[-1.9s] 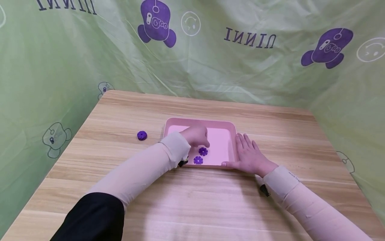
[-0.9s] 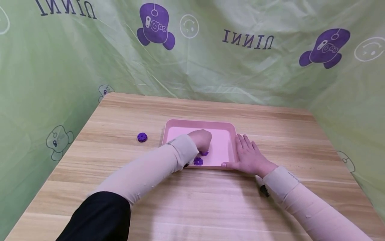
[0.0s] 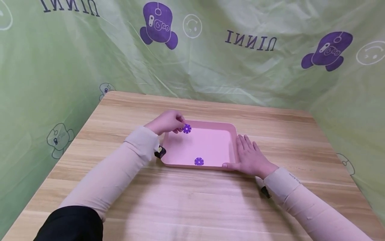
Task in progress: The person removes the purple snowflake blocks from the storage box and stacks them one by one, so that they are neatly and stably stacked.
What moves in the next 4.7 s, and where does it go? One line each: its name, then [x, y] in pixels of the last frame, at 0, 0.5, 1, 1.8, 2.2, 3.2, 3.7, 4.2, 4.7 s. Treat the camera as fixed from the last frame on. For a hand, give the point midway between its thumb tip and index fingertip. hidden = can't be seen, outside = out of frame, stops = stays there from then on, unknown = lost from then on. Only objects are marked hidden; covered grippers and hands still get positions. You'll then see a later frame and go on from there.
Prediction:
purple snowflake block: [187, 129] [170, 123] [155, 122] [142, 131] [142, 133] stops
left hand: [184, 127] [166, 121] [151, 120] [137, 130] [137, 132] [137, 134] [138, 127] [150, 123] [167, 123]

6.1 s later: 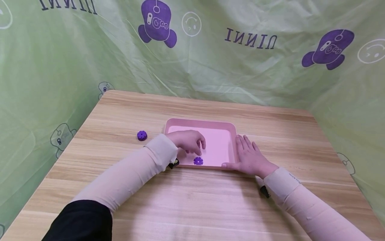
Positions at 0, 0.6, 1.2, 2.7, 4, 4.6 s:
purple snowflake block: [199, 161] [200, 162] [197, 149] [174, 126] [142, 127] [141, 132]
left hand: [202, 154] [200, 162] [196, 147] [170, 124] [138, 126] [136, 130]

